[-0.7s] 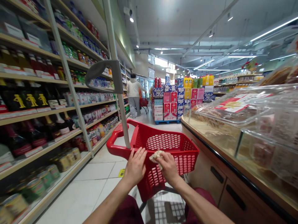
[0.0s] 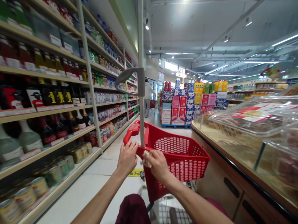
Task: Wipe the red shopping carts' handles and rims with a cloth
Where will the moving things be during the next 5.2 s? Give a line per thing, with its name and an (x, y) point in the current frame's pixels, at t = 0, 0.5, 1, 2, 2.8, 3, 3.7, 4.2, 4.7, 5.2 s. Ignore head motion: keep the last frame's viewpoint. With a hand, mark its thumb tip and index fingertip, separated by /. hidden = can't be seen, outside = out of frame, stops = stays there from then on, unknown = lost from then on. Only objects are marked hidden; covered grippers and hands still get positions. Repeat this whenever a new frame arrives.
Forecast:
red shopping cart: (168, 156) (165, 158) (167, 156) (170, 155) (171, 158) (172, 155) (166, 156) (163, 149) (165, 152) (168, 148)
white cloth: (146, 158) (145, 117) (145, 104) (169, 151) (174, 151) (171, 149) (159, 149) (166, 149) (180, 143) (178, 147)
left hand: (134, 154)/(140, 145) (138, 154)/(144, 146) (141, 153)/(146, 148) (148, 157)/(143, 157) (149, 159)/(143, 160) (147, 156)/(141, 156) (144, 154)/(138, 154) (157, 155)/(154, 155) (162, 143)/(160, 137) (177, 150)/(177, 142)
right hand: (147, 160)/(145, 159) (146, 123)/(143, 119) (144, 119)/(141, 116) (171, 157)/(166, 154) (175, 155)/(171, 153) (174, 152)/(169, 151) (160, 154)/(156, 151) (167, 154)/(162, 152) (185, 147)/(180, 146) (180, 148)/(177, 136)

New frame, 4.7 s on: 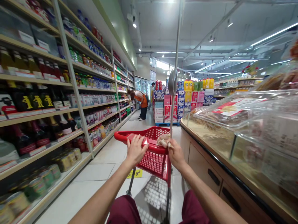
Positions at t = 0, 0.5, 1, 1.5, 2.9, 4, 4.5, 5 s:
white cloth: (163, 141) (161, 144) (170, 144) (172, 145) (161, 142) (155, 143) (149, 141) (155, 140)
left hand: (147, 143)/(145, 137) (160, 147)/(161, 140) (167, 145)/(168, 139) (167, 144)/(168, 140) (155, 142)/(156, 140) (146, 143)/(148, 140) (148, 141)/(150, 138) (157, 141)/(158, 139)
right hand: (167, 144)/(163, 144) (163, 145)/(160, 135) (173, 142)/(173, 132) (175, 144)/(173, 135) (171, 143)/(167, 143) (164, 145)/(160, 141) (168, 146)/(166, 136) (172, 145)/(172, 134)

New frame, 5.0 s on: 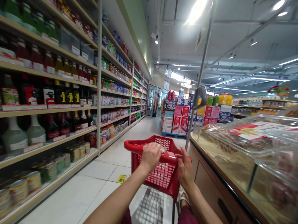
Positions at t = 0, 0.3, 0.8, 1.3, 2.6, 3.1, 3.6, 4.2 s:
red shopping cart: (156, 163) (158, 162) (159, 161) (159, 162) (166, 160) (169, 160) (171, 160) (165, 160)
white cloth: (162, 150) (159, 145) (178, 155) (173, 155) hidden hidden (174, 153) (148, 143)
left hand: (164, 152)/(165, 149) (165, 149)/(165, 147) (172, 154)/(173, 151) (170, 158)/(172, 153) unknown
right hand: (180, 159)/(181, 147) (186, 151)/(184, 144) (187, 155)/(185, 146) (188, 156)/(186, 147) (181, 161)/(183, 148) unknown

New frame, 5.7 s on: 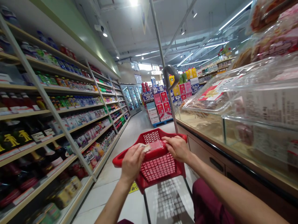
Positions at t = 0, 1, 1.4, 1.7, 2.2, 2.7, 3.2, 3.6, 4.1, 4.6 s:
red shopping cart: (157, 157) (159, 157) (157, 158) (157, 158) (155, 159) (151, 160) (147, 161) stops
white cloth: (146, 148) (133, 154) (156, 144) (149, 145) (154, 142) (156, 140) (165, 131) (165, 130) (160, 136) (154, 141)
left hand: (143, 153)/(144, 147) (135, 162)/(133, 154) (135, 162)/(131, 150) (141, 161)/(135, 152) (142, 159)/(136, 154) (140, 159)/(134, 155) (140, 160)/(133, 156) (140, 160)/(134, 156) stops
right hand: (167, 144)/(162, 138) (134, 160)/(136, 151) (162, 146)/(155, 142) (152, 151)/(149, 144) (161, 147)/(155, 142) (163, 145)/(157, 141) (166, 138)/(161, 135) (166, 137)/(160, 133) (165, 139)/(159, 136) (162, 145)/(156, 141)

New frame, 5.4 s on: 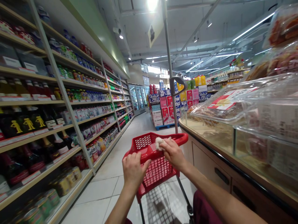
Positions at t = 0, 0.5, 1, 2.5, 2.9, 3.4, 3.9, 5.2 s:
red shopping cart: (154, 162) (154, 162) (154, 162) (155, 162) (155, 162) (154, 162) (153, 160) (143, 151)
white cloth: (159, 143) (174, 136) (169, 139) (171, 135) (171, 136) (165, 139) (150, 148) (169, 135)
left hand: (149, 159)/(142, 155) (149, 160)/(142, 155) (149, 160)/(142, 155) (150, 160)/(144, 155) (150, 160)/(144, 154) (150, 159)/(145, 153) (148, 160)/(145, 154) (149, 153)/(148, 154)
right hand: (167, 148)/(161, 144) (175, 141)/(170, 138) (173, 143)/(167, 139) (172, 141)/(166, 138) (173, 141)/(167, 137) (170, 142)/(164, 139) (159, 150)/(152, 148) (175, 137)/(170, 135)

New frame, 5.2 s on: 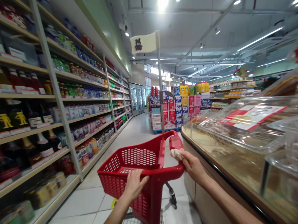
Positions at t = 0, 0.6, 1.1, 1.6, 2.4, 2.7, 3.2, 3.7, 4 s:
white cloth: (176, 154) (167, 159) (170, 155) (179, 148) (165, 165) (141, 174) (137, 178) (137, 174) (113, 181)
left hand: (148, 174)/(146, 173) (152, 169)/(151, 171) (153, 174)/(154, 167) (149, 179)/(151, 170) (161, 169)/(164, 165) (132, 178)/(137, 173) (151, 174)/(150, 166) (131, 181)/(136, 169) (111, 185)/(116, 174)
right hand: (183, 159)/(176, 155) (175, 159)/(169, 157) (176, 158)/(170, 155) (178, 155)/(173, 152) (179, 164)/(170, 155) (176, 167)/(168, 159) (172, 165)/(167, 159) (169, 167)/(166, 161) (170, 167)/(167, 161)

